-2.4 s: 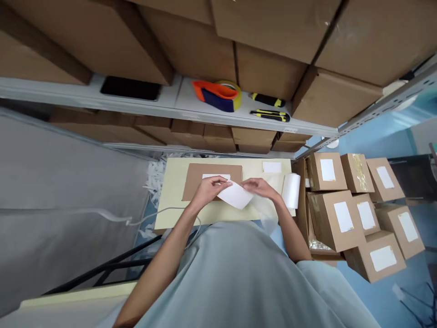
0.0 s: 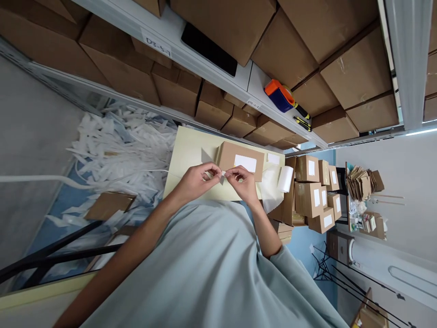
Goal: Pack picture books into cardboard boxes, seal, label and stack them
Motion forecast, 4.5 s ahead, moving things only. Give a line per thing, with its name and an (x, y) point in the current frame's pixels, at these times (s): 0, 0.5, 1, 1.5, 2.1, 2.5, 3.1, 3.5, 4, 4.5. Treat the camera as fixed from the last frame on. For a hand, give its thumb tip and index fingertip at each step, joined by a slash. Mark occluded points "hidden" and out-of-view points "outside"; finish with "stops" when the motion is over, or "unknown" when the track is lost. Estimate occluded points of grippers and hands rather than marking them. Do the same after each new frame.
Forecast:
white adhesive label: (214, 166) (214, 165) (232, 164) (248, 170) (254, 170) (265, 174) (268, 173) (261, 176) (253, 172) (248, 164)
label backing paper: hidden (211, 166) (177, 148) hidden hidden hidden hidden hidden hidden hidden
left hand: (224, 175)/(220, 177) (220, 176)/(216, 177) (165, 144)/(169, 148) unknown
right hand: (225, 173)/(224, 176) (220, 175)/(220, 178) (249, 172)/(248, 175) (259, 173)/(257, 177) (250, 186)/(247, 186) (273, 173)/(267, 172) (281, 173)/(280, 175) (273, 187)/(269, 191) (267, 172)/(264, 174) (259, 166)/(257, 167)

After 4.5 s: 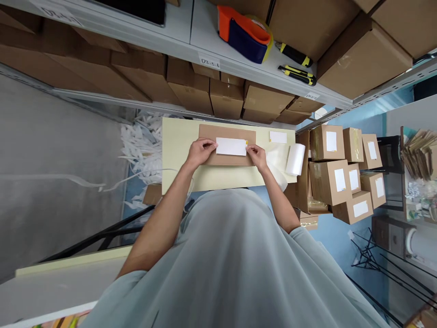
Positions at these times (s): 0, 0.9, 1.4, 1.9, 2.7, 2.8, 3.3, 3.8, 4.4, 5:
left hand: (217, 145)/(215, 146) (216, 146)/(215, 147) (216, 147)/(216, 147) (217, 147)/(216, 146) (219, 147)/(215, 147) (219, 147)/(215, 147) (219, 150)/(214, 139) (228, 148)/(223, 133) (221, 148)/(220, 133) (196, 149)/(184, 139)
right hand: (245, 146)/(246, 149) (245, 148)/(244, 150) (246, 148)/(244, 150) (246, 148)/(244, 149) (245, 149)/(243, 149) (245, 149)/(243, 149) (235, 154)/(234, 146) (234, 148)/(239, 136) (239, 147)/(241, 136) (250, 153)/(260, 144)

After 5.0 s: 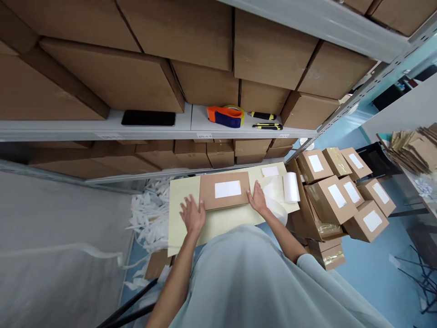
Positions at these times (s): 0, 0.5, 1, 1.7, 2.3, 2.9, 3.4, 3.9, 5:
white adhesive label: (227, 189) (231, 176) (337, 250) (363, 264) hidden hidden hidden hidden hidden
sealed brown cardboard box: (225, 190) (224, 193) (317, 255) (354, 274) (352, 246) (342, 241) stops
left hand: (200, 201)/(189, 195) (197, 201)/(197, 197) (303, 249)/(300, 232) (350, 276)/(345, 271) (348, 250)/(344, 248) (312, 240)/(313, 238) (225, 296)/(223, 285) outside outside
right hand: (247, 191)/(255, 181) (248, 194)/(255, 180) (338, 309)/(339, 291) (376, 283)/(378, 279) (361, 240)/(364, 239) (351, 253)/(340, 245) (263, 295)/(254, 279) outside outside

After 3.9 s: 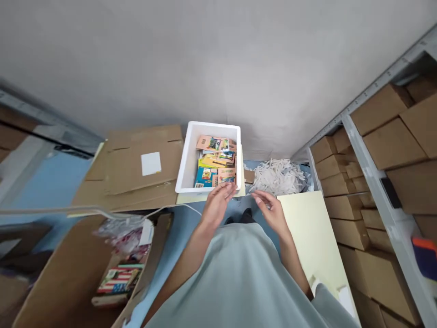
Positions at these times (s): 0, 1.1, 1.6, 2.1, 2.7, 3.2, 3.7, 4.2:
blue and pink picture book: hidden (213, 153) (206, 148) (209, 135) (295, 180) (366, 252) (411, 308) (410, 311)
left hand: (230, 186)/(228, 187) (209, 156)/(209, 150) (201, 154)/(201, 147) (205, 138)/(196, 124) (289, 170)/(284, 154) (383, 242)/(374, 217) (406, 304)/(384, 289) (408, 313)/(386, 294)
right hand: (255, 198)/(252, 193) (219, 153)/(220, 148) (212, 145)/(211, 145) (221, 148)/(230, 141) (281, 213)/(288, 202) (368, 274)/(361, 263) outside/(395, 317) outside/(396, 320)

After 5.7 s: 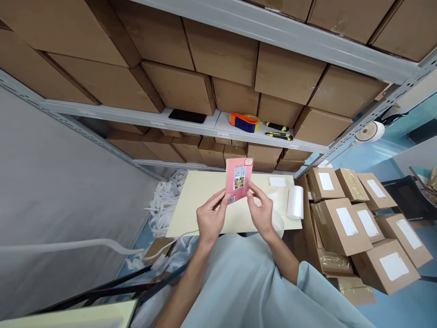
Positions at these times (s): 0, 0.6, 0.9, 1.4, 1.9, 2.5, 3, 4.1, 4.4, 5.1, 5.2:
blue and pink picture book: (238, 180) (243, 183) (242, 184) (235, 177) (243, 184) (235, 181) (241, 183) (234, 181) (240, 184) (229, 177) (233, 175)
left hand: (231, 195)/(231, 189) (232, 193)/(230, 186) (234, 198)/(234, 194) (230, 198)/(228, 192) (230, 195)/(229, 190) (227, 195)/(226, 192) (231, 202)/(229, 191) (236, 202)/(233, 195) (229, 199)/(226, 188) (225, 191)/(227, 190) (228, 193)/(230, 189)
right hand: (247, 191)/(246, 182) (252, 192)/(244, 190) (250, 191)/(243, 187) (234, 202)/(235, 186) (250, 191)/(244, 191) (251, 191)/(252, 177) (246, 194)/(240, 197) (226, 205)/(232, 188) (244, 190)/(240, 192) (245, 188)/(244, 180) (236, 195)/(236, 184)

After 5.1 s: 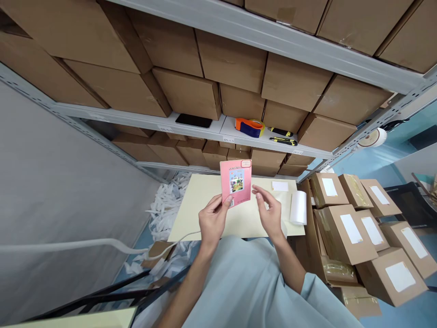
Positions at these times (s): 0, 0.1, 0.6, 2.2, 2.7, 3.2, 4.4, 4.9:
blue and pink picture book: (236, 182) (240, 180) (253, 188) (217, 206) (198, 194) (202, 186) stops
white foam wrap roll: (298, 208) (298, 208) (298, 208) (298, 208) (298, 208) (298, 208) (299, 198) (298, 197)
left hand: (233, 197)/(234, 195) (236, 198)/(237, 195) (238, 196)/(235, 187) (205, 205)/(209, 200) (183, 199)/(185, 198) (185, 198)/(186, 196) (278, 223)/(273, 209) (221, 198)/(218, 194)
right hand: (253, 194)/(251, 185) (244, 201)/(244, 190) (258, 195)/(251, 199) (221, 212)/(220, 206) (201, 197)/(202, 196) (206, 201)/(207, 199) (274, 204)/(273, 203) (289, 207)/(298, 196)

